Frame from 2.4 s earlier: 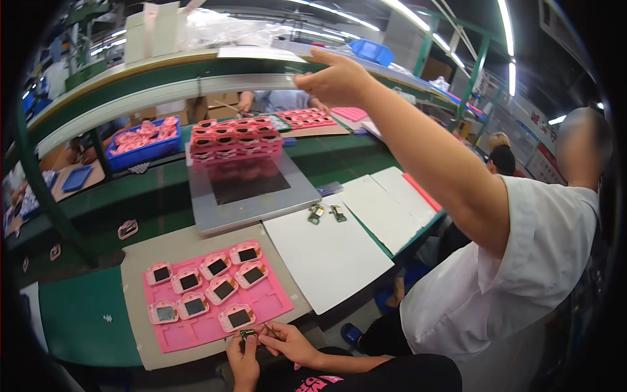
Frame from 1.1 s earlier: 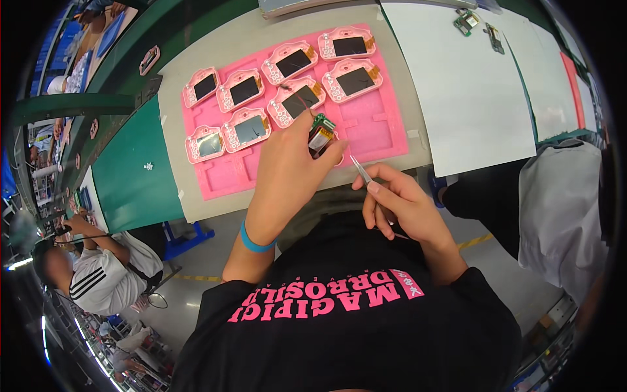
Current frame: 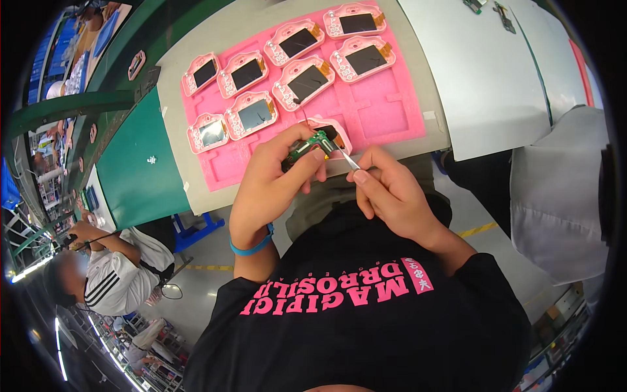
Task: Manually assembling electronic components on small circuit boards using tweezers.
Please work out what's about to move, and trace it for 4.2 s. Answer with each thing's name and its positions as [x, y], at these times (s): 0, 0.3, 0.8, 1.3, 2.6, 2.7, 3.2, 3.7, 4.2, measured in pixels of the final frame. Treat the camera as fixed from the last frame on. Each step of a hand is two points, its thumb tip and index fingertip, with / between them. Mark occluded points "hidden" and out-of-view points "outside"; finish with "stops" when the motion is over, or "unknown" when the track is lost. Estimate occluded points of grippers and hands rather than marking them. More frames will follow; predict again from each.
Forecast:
metal tweezers: [351, 162] [351, 163] [354, 165] [356, 163] [380, 133] [382, 128] [376, 111] [440, 107] [452, 61]
green circuit board with battery: [312, 146] [310, 152] [314, 156] [318, 157] [350, 145] [351, 133] [354, 124] [289, 146] [135, 52]
pink toy casing with screen: [330, 136] [330, 136] [330, 136] [330, 136] [330, 136] [330, 136] [360, 119] [299, 142] [135, 52]
left hand: [318, 155]/[321, 151] [323, 159]/[330, 152] [327, 162]/[332, 154] [330, 159]/[334, 153] [334, 133]/[348, 120] [328, 143]/[333, 118] [352, 138]/[348, 89] [307, 144]/[282, 96] [194, 63]/[178, 44]
right hand: [357, 175]/[355, 179] [359, 177]/[362, 179] [362, 181]/[366, 182] [364, 179]/[368, 182] [370, 149]/[369, 124] [373, 140]/[375, 118] [375, 126]/[379, 110] [412, 119]/[412, 103] [441, 69]/[442, 65]

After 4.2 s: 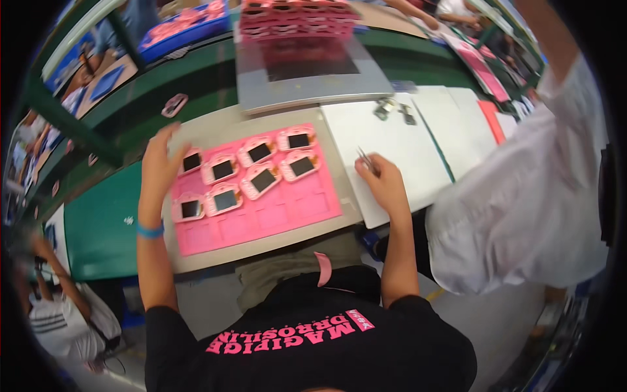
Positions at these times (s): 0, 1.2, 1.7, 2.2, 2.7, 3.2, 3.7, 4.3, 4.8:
metal tweezers: [367, 162] [342, 210] [362, 218] [382, 226] [286, 238] [273, 249] [264, 241] [268, 242] [269, 243]
green circuit board with battery: [383, 109] [322, 213] [234, 259] [222, 222] [249, 208] [239, 210] [237, 226] [240, 226] [242, 229]
green circuit board with battery: [407, 115] [407, 115] [407, 115] [372, 217] stops
left hand: [189, 149]/[180, 129] [283, 267]/[281, 253] [240, 257]/[249, 254] [221, 224]/[230, 232] [260, 213]/[250, 211] [252, 220]/[247, 213] [245, 240]/[247, 234] [249, 237]/[253, 235] [251, 238]/[255, 236]
right hand: [359, 169]/[361, 167] [332, 211]/[332, 206] [278, 282]/[265, 266] [363, 229]/[362, 219] [295, 239]/[283, 246] [272, 240]/[265, 248] [274, 249]/[269, 252] [277, 253]/[278, 250] [279, 256]/[279, 253]

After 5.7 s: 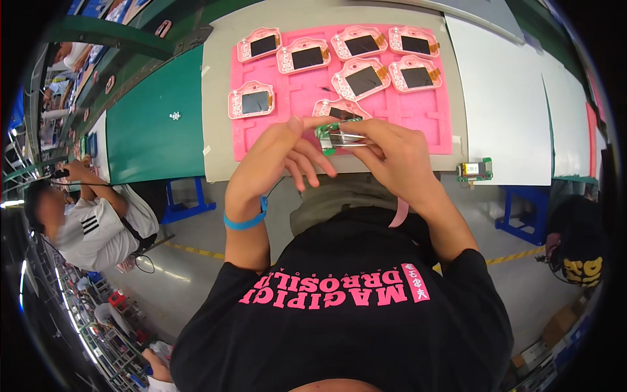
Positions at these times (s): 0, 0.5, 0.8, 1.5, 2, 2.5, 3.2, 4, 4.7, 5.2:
metal tweezers: [351, 140] [358, 125] [354, 146] [425, 143] [406, 135] [363, 150] [437, 147] [482, 170] [435, 169] [418, 177]
green circuit board with battery: [338, 138] [342, 125] [339, 144] [322, 145] [342, 104] [347, 142] [309, 117] [182, 19] stops
green circuit board with battery: [475, 170] [475, 170] [475, 170] [475, 170] [475, 170] [475, 170] [475, 170] [474, 172] [417, 181] [398, 195]
pink toy casing with screen: [341, 113] [346, 115] [343, 138] [322, 141] [341, 100] [348, 137] [309, 116] [182, 19] stops
left hand: [316, 129]/[331, 125] [338, 146]/[335, 99] [338, 166]/[329, 120] [305, 165]/[304, 119] [323, 128]/[319, 81] [341, 165]/[334, 122] [296, 136]/[289, 94] [346, 189]/[362, 168] [406, 191]/[407, 172] [386, 192]/[389, 187]
right hand: [355, 147]/[347, 126] [360, 139]/[361, 121] [363, 154]/[359, 138] [393, 159]/[400, 139] [393, 139]/[389, 113] [366, 152]/[359, 133] [400, 152]/[408, 133] [471, 181]/[474, 161] [421, 177]/[411, 174] [403, 187]/[395, 186]

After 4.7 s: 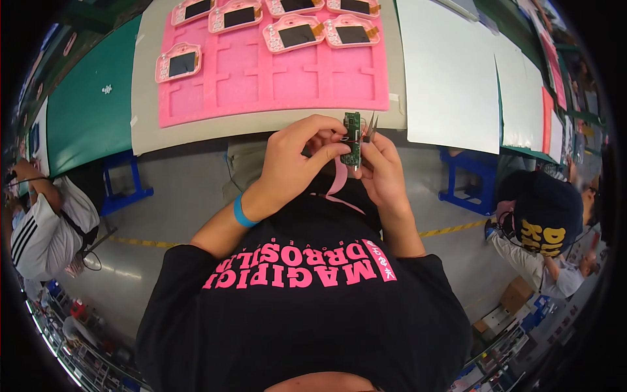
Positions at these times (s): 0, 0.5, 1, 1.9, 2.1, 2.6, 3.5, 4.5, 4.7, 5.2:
metal tweezers: [371, 129] [352, 137] [335, 166] [317, 177] [309, 179] [381, 105] [387, 139] [368, 104] [371, 112] [360, 108]
green circuit board with battery: [351, 139] [331, 154] [318, 167] [300, 169] [290, 169] [260, 138] [366, 64] [350, 59] [338, 67] [340, 83]
left hand: [339, 152]/[340, 131] [317, 154]/[320, 147] [307, 172]/[308, 170] [297, 189]/[310, 170] [290, 171]/[304, 158] [266, 147]/[274, 160] [363, 79]/[350, 66] [361, 75]/[355, 64] [352, 82]/[348, 76] [347, 98]/[350, 95]
right hand: [355, 138]/[345, 135] [336, 148]/[328, 147] [317, 187]/[320, 180] [302, 189]/[305, 184] [306, 191]/[301, 187] [358, 106]/[355, 88] [392, 127]/[377, 129] [373, 108]/[361, 117] [373, 114]/[365, 121] [365, 124]/[363, 128]

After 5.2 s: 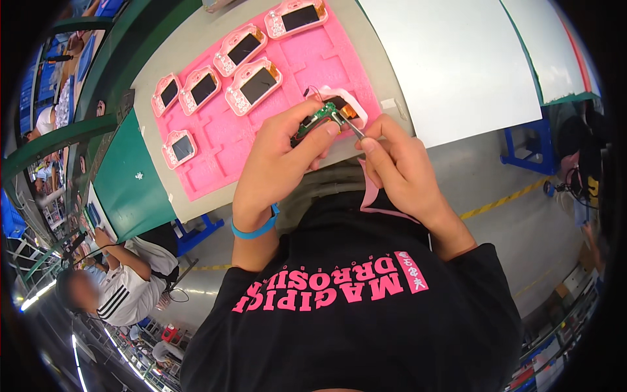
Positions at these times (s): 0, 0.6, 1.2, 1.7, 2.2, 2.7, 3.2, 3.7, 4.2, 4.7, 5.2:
metal tweezers: [356, 130] [361, 138] [369, 129] [366, 111] [369, 108] [372, 88] [415, 63] outside [449, 5] [425, 5] [438, 1]
green circuit board with battery: [317, 120] [325, 120] [341, 137] [325, 128] [327, 121] [325, 109] [137, 63] [104, 84] stops
pink toy casing with screen: [343, 109] [343, 109] [343, 109] [343, 109] [328, 112] [329, 106] [139, 63] [104, 84] stops
left hand: [332, 132]/[339, 122] [345, 123]/[347, 124] [342, 77]/[367, 102] [305, 97]/[338, 90] [327, 134]/[316, 94] [339, 121]/[316, 84] [150, 68]/[139, 61] [158, 61]/[160, 55] [166, 52]/[169, 43] [158, 68]/[162, 62] [156, 72]/[161, 65]
right hand: [366, 147]/[366, 152] [371, 152]/[372, 156] [373, 134]/[361, 113] [366, 119]/[353, 100] [375, 113]/[358, 96] [367, 102]/[346, 77] [403, 74]/[392, 61] [422, 10]/[419, 12] [438, 14]/[449, 20] [410, 16]/[413, 9] [424, 4]/outside

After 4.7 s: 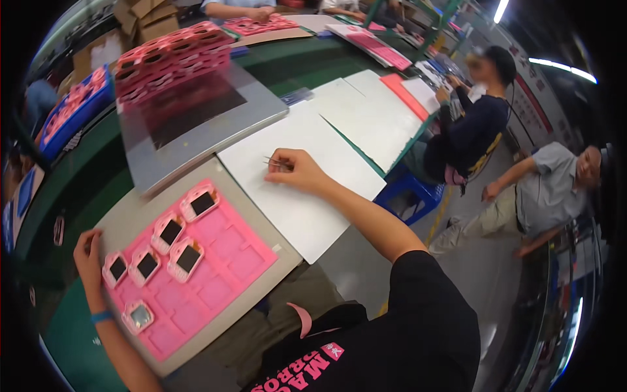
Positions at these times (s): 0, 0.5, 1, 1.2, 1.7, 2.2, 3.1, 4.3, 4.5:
metal tweezers: [278, 163] [285, 156] [298, 139] [298, 141] [298, 144] [296, 144] [273, 178] [284, 171] [283, 174]
right hand: [271, 176]/[272, 170] [277, 164]/[274, 159] [292, 152]/[285, 153] [292, 154]/[285, 156] [291, 156]/[286, 157] [291, 157]/[287, 157] [270, 185]/[260, 182] [275, 178]/[270, 178] [272, 180]/[270, 179]

